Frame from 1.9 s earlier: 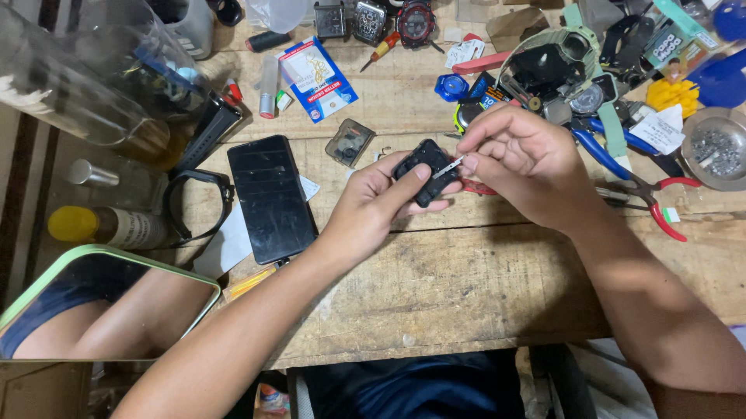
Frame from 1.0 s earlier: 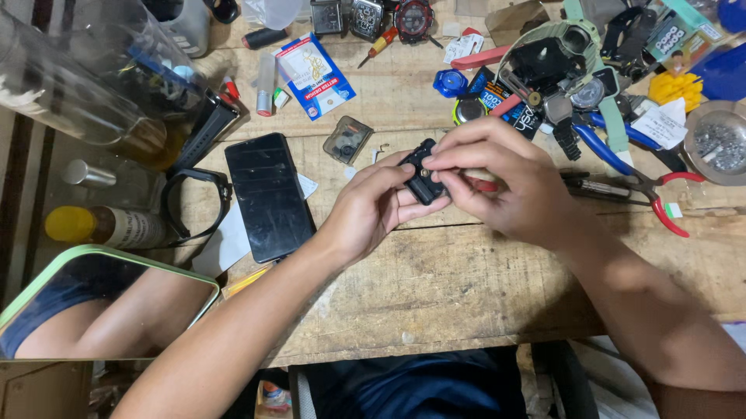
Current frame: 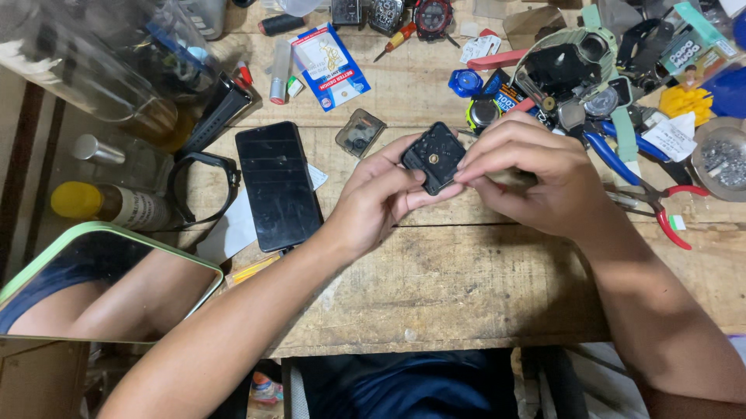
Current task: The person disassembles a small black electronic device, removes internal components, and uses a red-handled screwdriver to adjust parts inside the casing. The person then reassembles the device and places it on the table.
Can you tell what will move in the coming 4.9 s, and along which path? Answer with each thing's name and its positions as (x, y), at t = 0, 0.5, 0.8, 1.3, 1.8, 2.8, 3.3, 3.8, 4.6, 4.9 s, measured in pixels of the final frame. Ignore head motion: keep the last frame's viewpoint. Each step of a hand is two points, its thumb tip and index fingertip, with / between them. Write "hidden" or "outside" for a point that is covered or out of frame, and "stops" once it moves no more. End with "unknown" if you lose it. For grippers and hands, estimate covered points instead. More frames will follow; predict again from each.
black square clock movement casing: (435, 158) (435, 155) (434, 154) (427, 148) (408, 132) (432, 158) (432, 157) (438, 152) stops
long thin metal contact strip: (452, 173) (450, 170) (453, 171) (445, 169) (430, 162) (432, 155) (424, 164) (428, 158) hidden hidden
left hand: (424, 181)/(445, 140) (432, 194)/(448, 130) (434, 191)/(448, 131) (429, 186)/(439, 125) (412, 172)/(413, 111) (429, 199)/(441, 136) (430, 193)/(445, 133) (435, 174)/(449, 128) (432, 169)/(448, 114) (425, 162)/(445, 117)
right hand: (464, 177)/(458, 177) (473, 173)/(463, 178) (470, 172)/(462, 178) (469, 168)/(468, 160) (457, 183)/(457, 173) (457, 172)/(457, 166) (440, 178)/(446, 173) (440, 174)/(440, 166) (443, 171)/(443, 170) (438, 173)/(448, 162)

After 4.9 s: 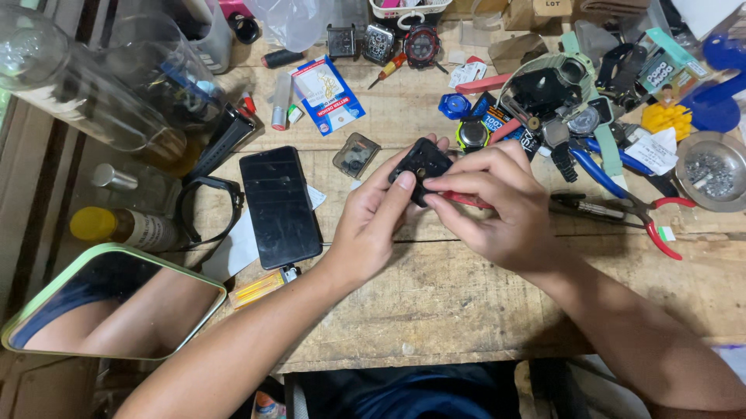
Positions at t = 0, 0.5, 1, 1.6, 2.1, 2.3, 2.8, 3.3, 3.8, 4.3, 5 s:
black square clock movement casing: (421, 170) (423, 171) (427, 171) (427, 172) (425, 172) (419, 167) (298, 107) (313, 116) (327, 120) (348, 130) (406, 164)
small bent metal contact: hidden hidden hidden hidden hidden hidden (389, 167) (389, 167) (389, 167) (421, 168) (429, 177)
left hand: (411, 181)/(430, 140) (404, 173)/(430, 145) (406, 175)/(432, 146) (395, 171)/(431, 147) (402, 170)/(431, 154) (396, 168)/(425, 143) (279, 118)/(289, 94) (297, 125)/(300, 99) (311, 131)/(314, 99) (336, 149)/(343, 112) (390, 191)/(412, 141)
right hand: (425, 191)/(433, 181) (455, 186)/(456, 161) (436, 191)/(456, 164) (437, 189)/(454, 166) (435, 189)/(449, 165) (442, 184)/(446, 158) (417, 182)/(414, 172) (401, 173)/(395, 167) (400, 179)/(397, 168) (420, 173)/(425, 168) (435, 179)/(432, 173)

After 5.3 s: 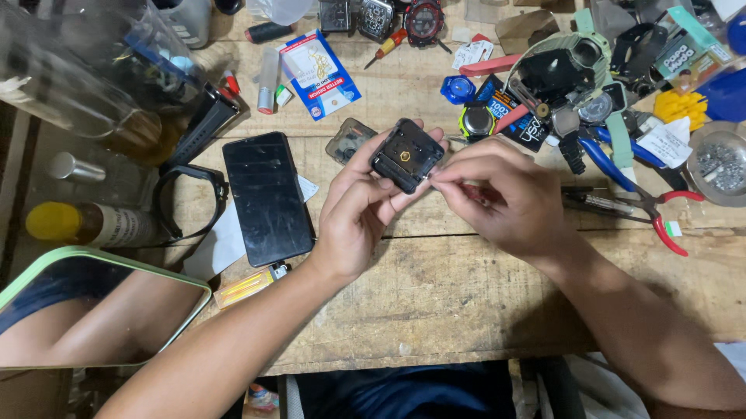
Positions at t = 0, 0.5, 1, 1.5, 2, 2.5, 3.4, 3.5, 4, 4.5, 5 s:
black square clock movement casing: (407, 155) (401, 152) (399, 151) (396, 148) (399, 151) (406, 156) (411, 158) (412, 159) (414, 161) (423, 164) (427, 166)
left hand: (393, 191)/(411, 129) (393, 194)/(406, 125) (392, 189)/(401, 121) (390, 186)/(398, 119) (390, 187)/(402, 125) (403, 186)/(407, 128) (425, 190)/(419, 134) (424, 192)/(419, 135) (433, 192)/(423, 133) (432, 195)/(431, 135) (438, 200)/(437, 138)
right hand: (435, 180)/(436, 176) (433, 184)/(433, 159) (443, 176)/(424, 160) (430, 189)/(427, 174) (427, 184)/(422, 170) (432, 182)/(417, 169) (433, 178)/(417, 168) (432, 178)/(418, 171) (432, 183)/(429, 175) (442, 180)/(457, 152) (440, 184)/(460, 152)

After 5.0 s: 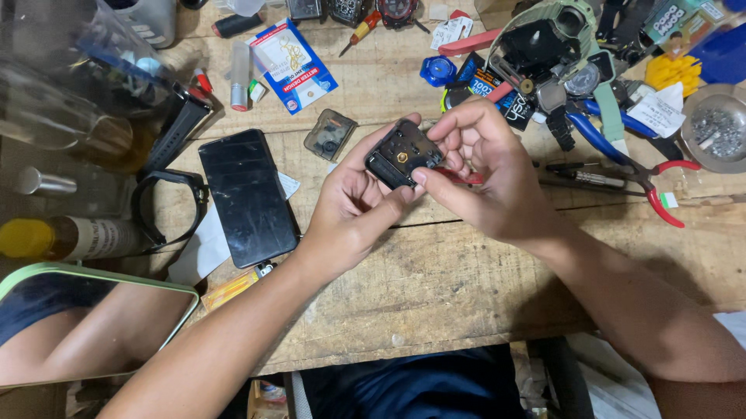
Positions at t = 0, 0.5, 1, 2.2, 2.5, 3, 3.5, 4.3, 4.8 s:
black square clock movement casing: (403, 156) (402, 156) (392, 147) (351, 129) (397, 157) (398, 158) (397, 157) (268, 96) (276, 99)
left hand: (417, 191)/(413, 125) (417, 190)/(413, 124) (408, 186)/(400, 117) (330, 144)/(340, 104) (372, 160)/(397, 127) (375, 161)/(402, 129) (375, 161)/(400, 128) (256, 119)/(256, 89) (263, 117)/(261, 88)
right hand: (418, 174)/(436, 138) (422, 171)/(434, 141) (441, 142)/(446, 122) (422, 141)/(424, 118) (437, 135)/(446, 104) (433, 133)/(428, 121) (424, 141)/(419, 122) (424, 134)/(428, 128) (418, 141)/(413, 115)

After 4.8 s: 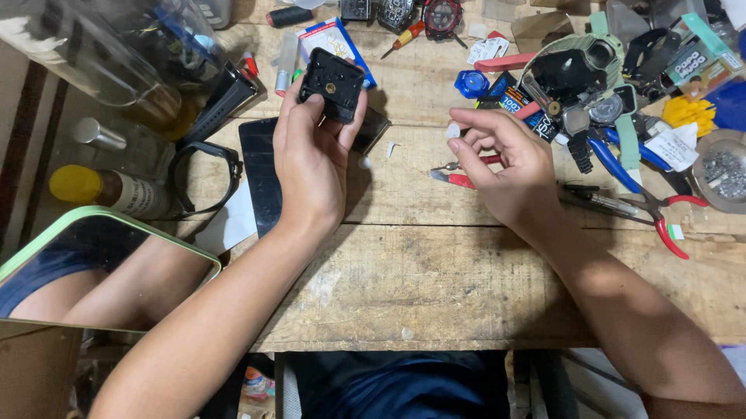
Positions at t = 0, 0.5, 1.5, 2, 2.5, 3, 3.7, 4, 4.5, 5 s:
black square clock movement casing: (331, 86) (334, 85) (365, 104) (380, 113) (425, 151) (435, 162) (433, 164) (432, 168) (439, 145) (440, 151)
small white plastic gear: (453, 130) (436, 148) (402, 183) (428, 165) (466, 141) (460, 140) (459, 143) (448, 150) (461, 134) (452, 135)
left hand: (316, 102)/(318, 75) (316, 103)/(319, 69) (343, 112)/(361, 78) (359, 116)/(378, 87) (408, 147)/(429, 126) (414, 158)/(445, 136) (417, 171)/(448, 147) (415, 177)/(440, 145) (430, 180)/(438, 117) (438, 183)/(446, 130)
right hand: (455, 142)/(454, 118) (420, 172)/(390, 159) (403, 192)/(401, 174) (431, 158)/(436, 158) (474, 138)/(469, 127) (468, 145)/(467, 129) (464, 151)/(467, 140) (454, 158)/(457, 148) (465, 144)/(470, 136) (458, 138)/(463, 131)

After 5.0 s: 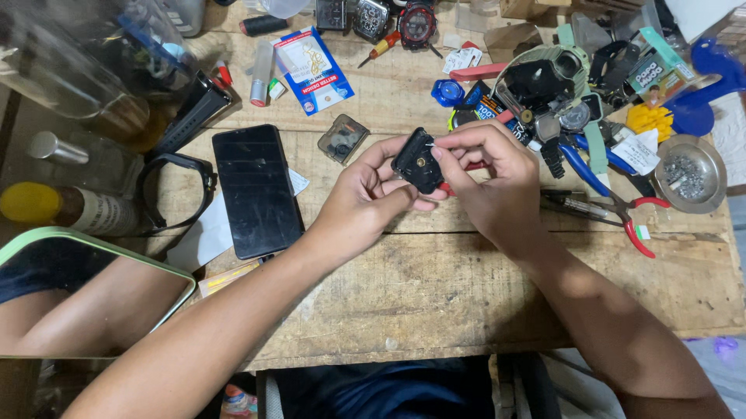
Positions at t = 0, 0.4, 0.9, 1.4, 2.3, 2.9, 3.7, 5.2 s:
left hand: (418, 193)/(424, 140) (416, 192)/(421, 139) (417, 196)/(423, 141) (417, 195)/(424, 145) (418, 197)/(427, 149) (419, 192)/(429, 155) stops
right hand: (436, 148)/(441, 141) (430, 159)/(430, 152) (432, 157)/(433, 144) (441, 150)/(437, 146) (436, 148)/(438, 140) (432, 147)/(435, 138) (452, 137)/(451, 140) (439, 147)/(445, 143)

